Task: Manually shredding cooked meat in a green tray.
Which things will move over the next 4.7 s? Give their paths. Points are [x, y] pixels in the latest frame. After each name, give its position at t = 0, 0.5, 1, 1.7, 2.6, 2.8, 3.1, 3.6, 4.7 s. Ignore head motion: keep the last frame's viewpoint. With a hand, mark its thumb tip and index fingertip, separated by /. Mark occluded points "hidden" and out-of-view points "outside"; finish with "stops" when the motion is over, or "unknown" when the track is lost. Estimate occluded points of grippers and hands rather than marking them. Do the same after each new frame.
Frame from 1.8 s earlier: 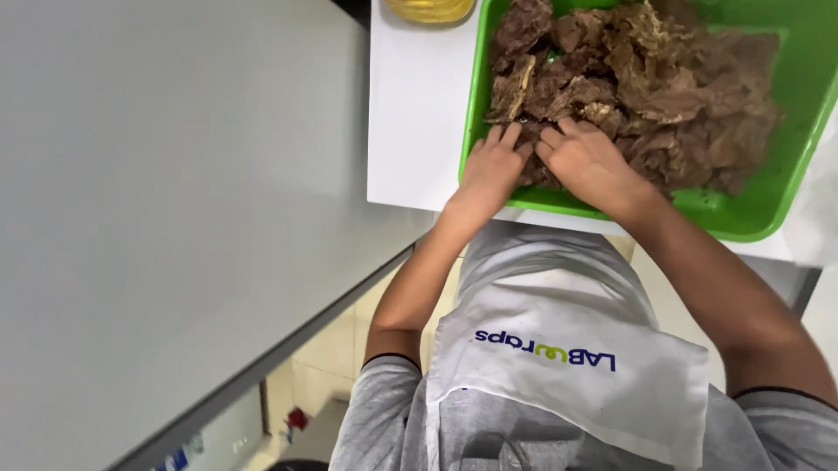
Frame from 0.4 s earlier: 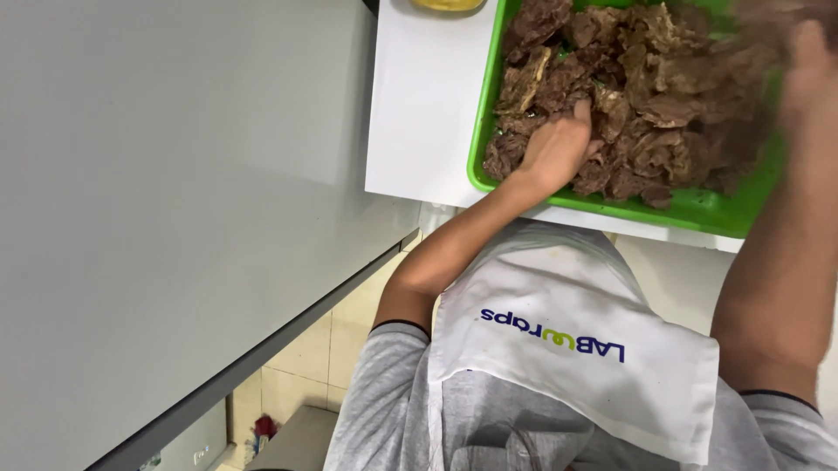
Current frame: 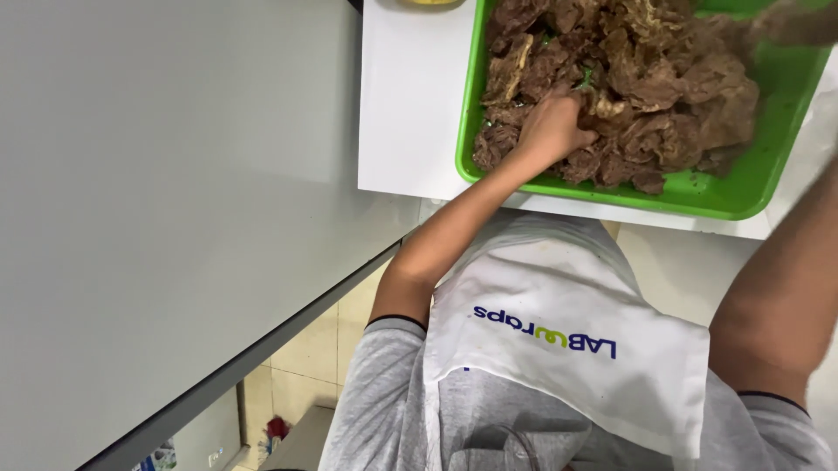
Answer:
light brown chunk of cooked meat: [602, 106] [664, 50] hidden hidden hidden hidden hidden hidden hidden
left hand: [588, 140]/[571, 121] [675, 91]/[657, 49] [605, 123]/[610, 113] [558, 142]/[570, 131] [523, 131]/[521, 123] [520, 131]/[520, 112] [519, 133]/[522, 118] [527, 130]/[524, 119] [532, 142]/[529, 131]
right hand: [803, 35]/[804, 20] [773, 84]/[791, 49] [799, 101]/[815, 72] [723, 116]/[743, 79] [540, 131]/[538, 120] [545, 130]/[542, 124] [538, 131]/[542, 126] [536, 130]/[539, 117] [554, 115]/[559, 114]

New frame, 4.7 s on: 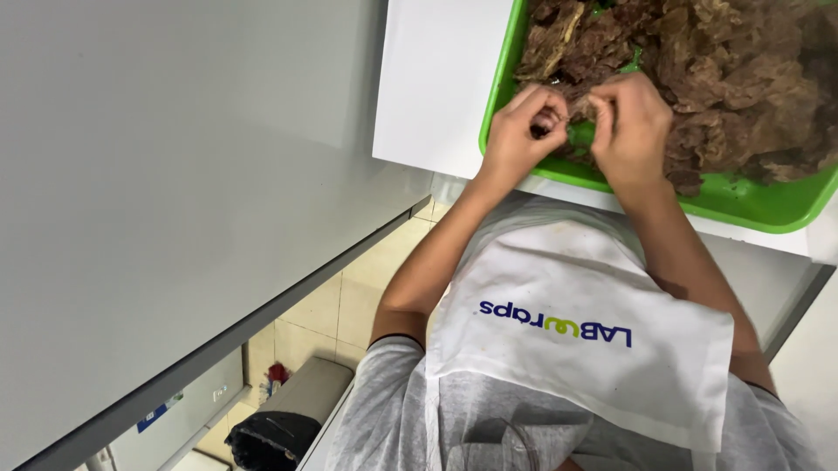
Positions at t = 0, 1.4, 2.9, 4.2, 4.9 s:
left hand: [566, 124]/[565, 112] [569, 108]/[564, 102] [573, 109]/[558, 124] [570, 127]/[572, 109] [582, 107]/[582, 118]
right hand: [597, 96]/[603, 96] [574, 107]/[585, 101] [584, 113]/[582, 99] [590, 115]/[590, 96] [609, 98]/[617, 99]

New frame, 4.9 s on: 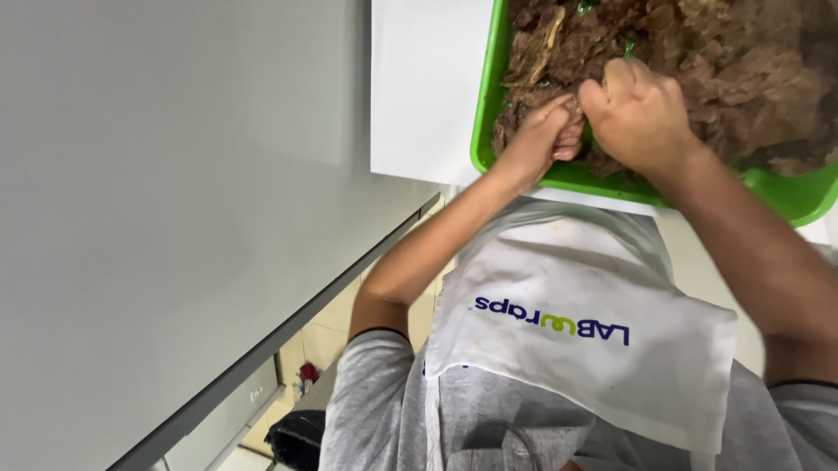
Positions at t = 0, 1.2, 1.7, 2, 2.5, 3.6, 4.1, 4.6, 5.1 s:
small piece of cooked meat: [580, 111] [581, 108] [583, 121] [590, 120] [587, 121] [586, 123] [556, 124] [563, 137] [551, 124]
left hand: [571, 112]/[571, 125] [565, 93]/[579, 113] [577, 115]/[587, 116] [591, 135]/[600, 128] [571, 133]/[570, 138] [575, 146]/[569, 139] [543, 131]/[550, 116] [557, 132]/[563, 115] [555, 127]/[552, 113]
right hand: [595, 103]/[604, 105] [596, 95]/[600, 105] [601, 118]/[609, 119] [596, 111]/[618, 116] [623, 80]/[637, 103] [601, 120]/[610, 118] outside [655, 159]/[659, 148] [559, 137]/[561, 122]

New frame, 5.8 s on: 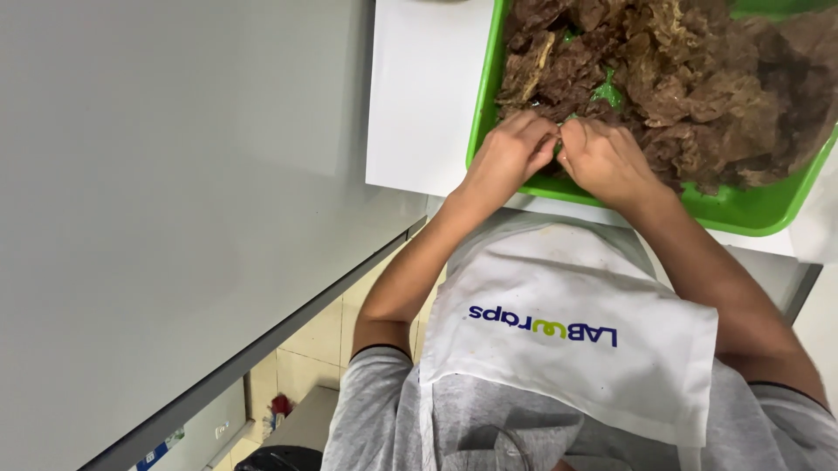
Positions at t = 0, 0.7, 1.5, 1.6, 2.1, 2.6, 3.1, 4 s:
left hand: [553, 143]/[552, 130] [541, 153]/[548, 133] [543, 140]/[545, 125] [543, 142]/[544, 129] [546, 147]/[545, 133] [533, 129]/[530, 113] [553, 141]/[549, 128] [533, 132]/[534, 122]
right hand: [562, 149]/[575, 139] [576, 121]/[584, 122] [554, 138]/[554, 136] [551, 146]/[553, 138] [558, 144]/[557, 139] [561, 154]/[567, 154] [564, 141]/[570, 139] [651, 191]/[646, 183]

